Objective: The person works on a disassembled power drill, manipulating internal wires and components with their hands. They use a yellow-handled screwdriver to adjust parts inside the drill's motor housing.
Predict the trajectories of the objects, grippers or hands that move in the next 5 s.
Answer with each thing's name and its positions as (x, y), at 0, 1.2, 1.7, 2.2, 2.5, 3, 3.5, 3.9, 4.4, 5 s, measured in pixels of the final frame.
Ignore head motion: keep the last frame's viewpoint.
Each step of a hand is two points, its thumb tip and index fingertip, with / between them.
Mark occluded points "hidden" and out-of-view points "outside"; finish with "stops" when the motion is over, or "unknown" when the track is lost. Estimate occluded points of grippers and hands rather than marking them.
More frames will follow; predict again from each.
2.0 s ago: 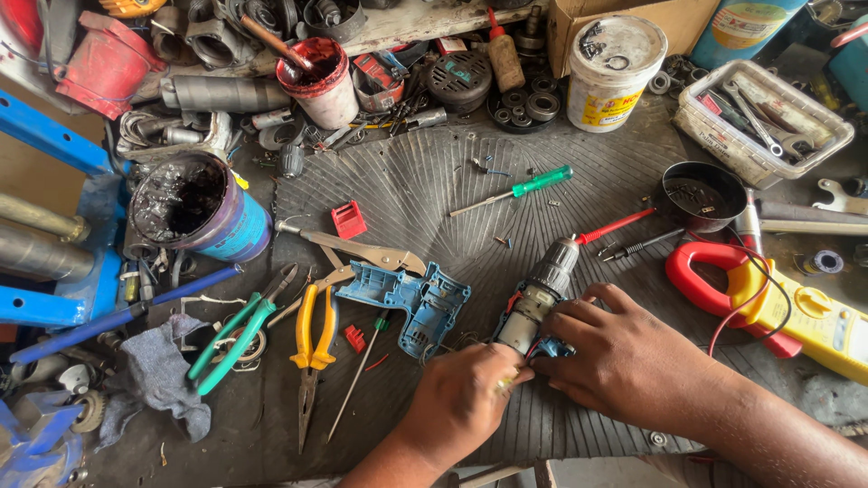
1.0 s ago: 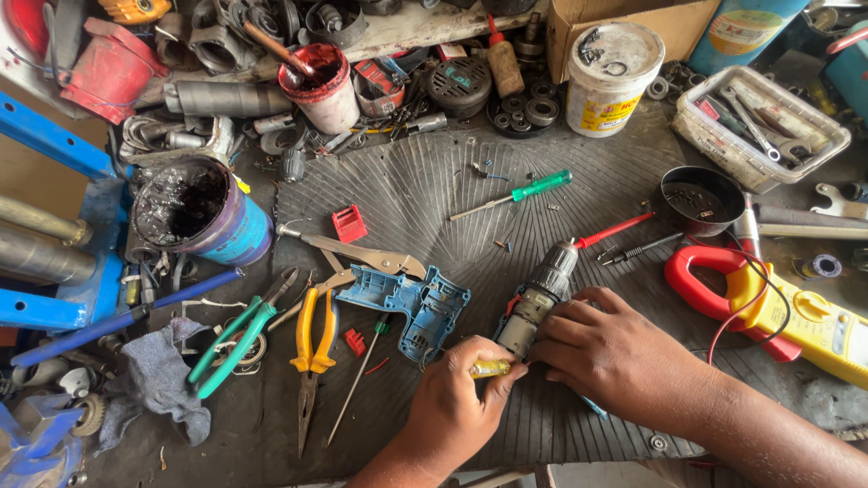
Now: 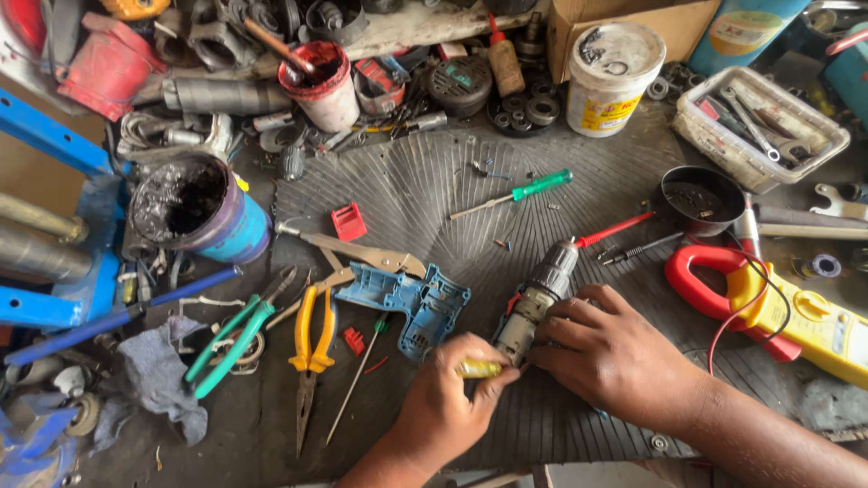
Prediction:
yellow-handled screwdriver: (481, 367) (494, 369) (497, 368) (500, 359) (510, 359) (512, 349) (499, 354) (499, 352) (506, 349) (505, 341)
left hand: (512, 376)/(483, 353) (521, 372)/(491, 347) (525, 370)/(496, 351) (529, 364)/(500, 340) (534, 361)/(511, 343) (534, 355)/(510, 334) (528, 355)/(501, 336) (528, 353)/(499, 334) (533, 354)/(504, 333) (533, 349)/(501, 322)
right hand: (555, 376)/(532, 353) (556, 392)/(534, 366) (560, 380)/(543, 355) (558, 366)/(542, 341) (557, 362)/(548, 342) stops

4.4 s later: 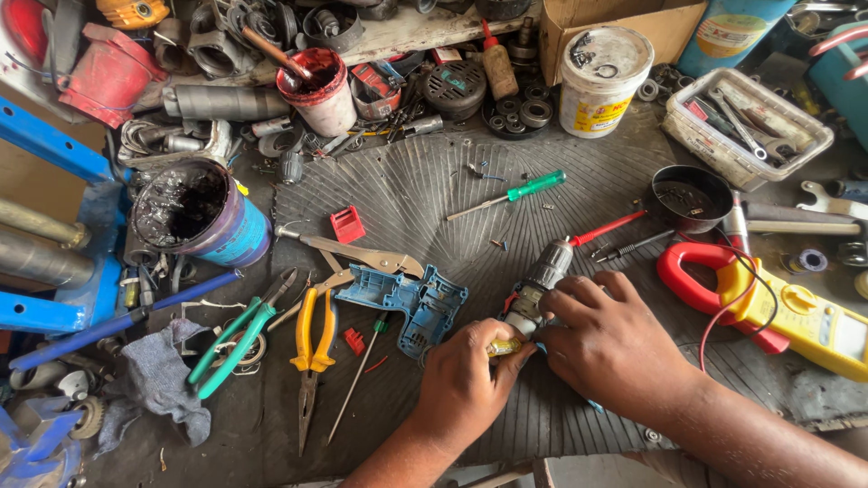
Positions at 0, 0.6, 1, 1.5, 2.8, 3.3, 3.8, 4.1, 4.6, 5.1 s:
yellow-handled screwdriver: (503, 347) (502, 338) (507, 348) (499, 329) (468, 377) (475, 374) (500, 349) stops
left hand: (530, 351)/(501, 331) (531, 347)/(499, 321) (533, 348)/(508, 332) (531, 342)/(499, 318) (510, 377)/(486, 364) (515, 377)/(491, 352) (524, 364)/(505, 320) (525, 361)/(500, 316) (525, 362)/(509, 319) (531, 365)/(505, 317)
right hand: (551, 358)/(549, 339) (554, 358)/(547, 338) (557, 366)/(553, 346) (553, 355)/(544, 327) (544, 389)/(521, 364) (540, 382)/(526, 364) (539, 374)/(530, 357) stops

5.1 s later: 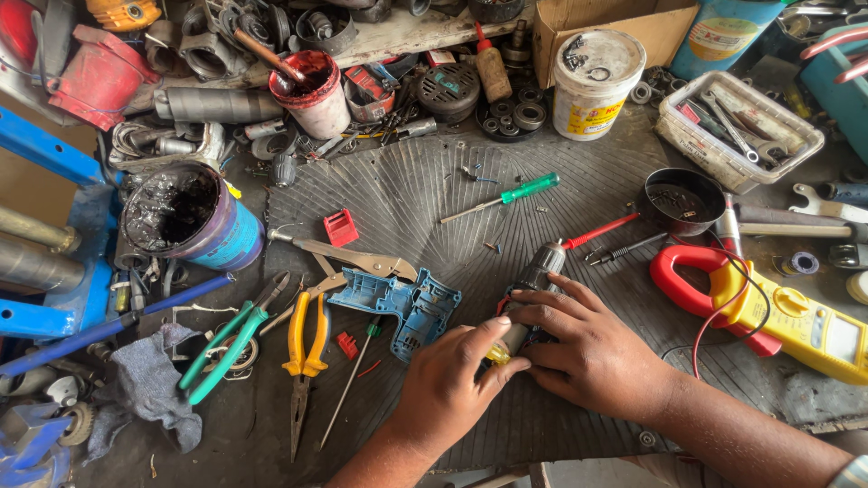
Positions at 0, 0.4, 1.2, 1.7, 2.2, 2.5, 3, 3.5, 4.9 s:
yellow-handled screwdriver: (498, 354) (500, 355) (482, 333) (491, 339) (477, 341) (474, 345) (485, 337) (473, 344) (435, 247)
left hand: (525, 368)/(499, 320) (523, 364)/(504, 315) (503, 349)/(482, 299) (506, 351)/(493, 313) (496, 356)/(478, 316) (496, 358)/(475, 319) (498, 355)/(486, 311) (489, 358)/(470, 321) (516, 400)/(479, 336)
right hand: (533, 377)/(528, 361) (533, 375)/(531, 359) (524, 365)/(516, 350) (524, 365)/(518, 351) (528, 370)/(512, 354) (527, 369)/(507, 352) (528, 370)/(513, 354) (526, 370)/(511, 353) (544, 337)/(541, 251)

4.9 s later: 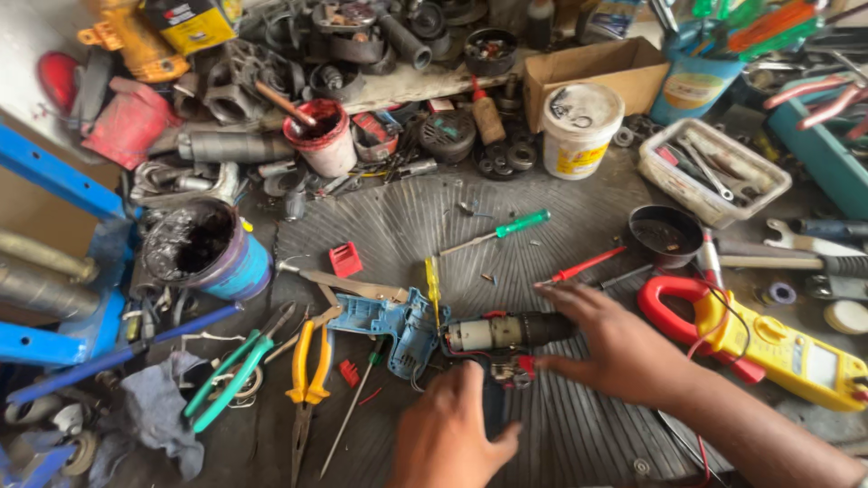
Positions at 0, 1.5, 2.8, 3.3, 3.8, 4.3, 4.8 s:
opened power drill with exposed motor: (506, 332) (535, 385) stops
left hand: (514, 430)/(477, 366) (519, 447)/(492, 414) (509, 445)/(517, 408) (528, 469)/(526, 421) (533, 445)/(528, 419) (528, 439)/(525, 426) (518, 438)/(518, 426)
right hand: (539, 366)/(534, 282) (551, 438)/(541, 409) (560, 453)/(555, 445) (542, 409)/(540, 365) (538, 418)/(534, 363) stops

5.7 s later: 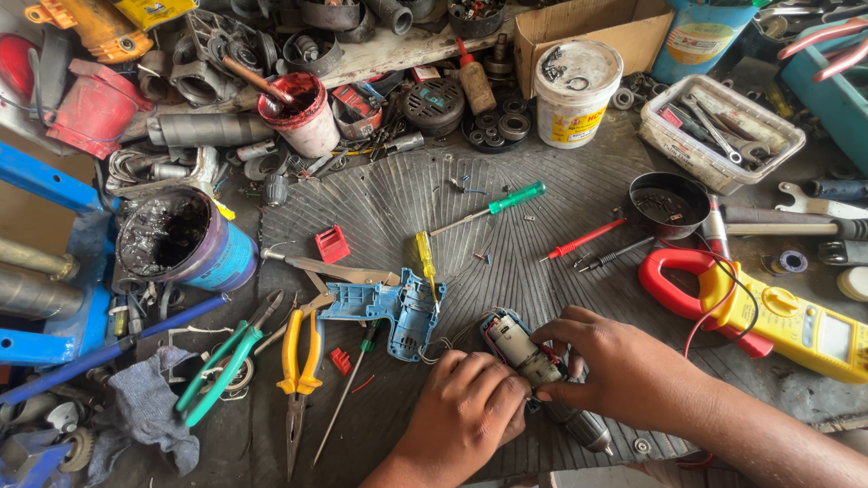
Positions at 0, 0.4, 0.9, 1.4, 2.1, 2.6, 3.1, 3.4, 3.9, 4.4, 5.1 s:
left hand: (521, 402)/(519, 383) (522, 399)/(517, 383) (518, 387)/(515, 368) (517, 406)/(530, 398) (520, 408)/(528, 403) (523, 401)/(526, 399) (521, 399)/(525, 402) (522, 397)/(528, 397) (519, 404)/(527, 400) (519, 404)/(529, 401) (517, 405)/(522, 390)
right hand: (539, 399)/(531, 342) (542, 414)/(547, 398) (539, 389)/(534, 373) (559, 399)/(548, 385) (533, 366)/(525, 313) (535, 376)/(531, 336) (536, 377)/(531, 335) (536, 377)/(531, 335) (535, 375)/(528, 334) (535, 377)/(528, 335) (538, 375)/(534, 342)

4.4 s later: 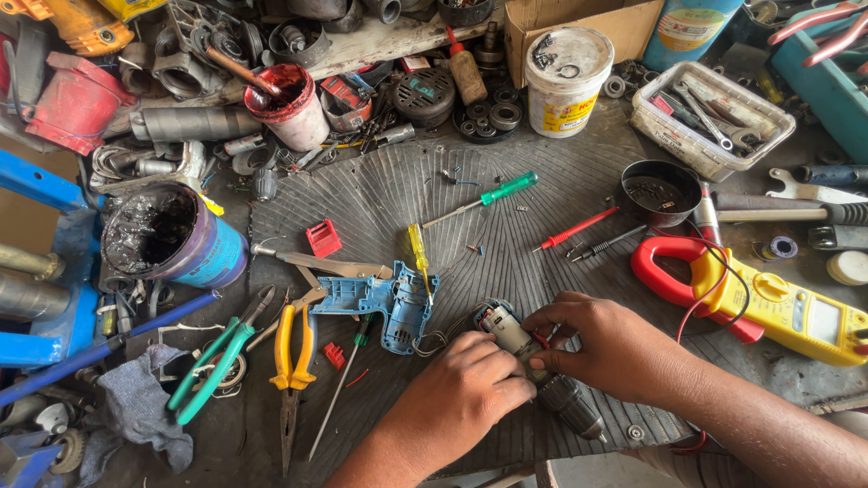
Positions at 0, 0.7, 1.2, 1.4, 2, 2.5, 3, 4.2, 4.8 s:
left hand: (514, 394)/(524, 391) (512, 396)/(517, 381) (512, 384)/(494, 370) (512, 387)/(494, 370) (528, 402)/(526, 383) (516, 401)/(520, 398) (520, 398)/(521, 397) (510, 399)/(514, 402) (518, 401)/(511, 402)
right hand: (530, 367)/(523, 325) (532, 366)/(528, 332) (537, 402)/(539, 387) (540, 387)/(523, 368) (544, 394)/(551, 370) (546, 393)/(544, 361) (547, 393)/(545, 360) (546, 393)/(546, 360) (554, 388)/(544, 337)

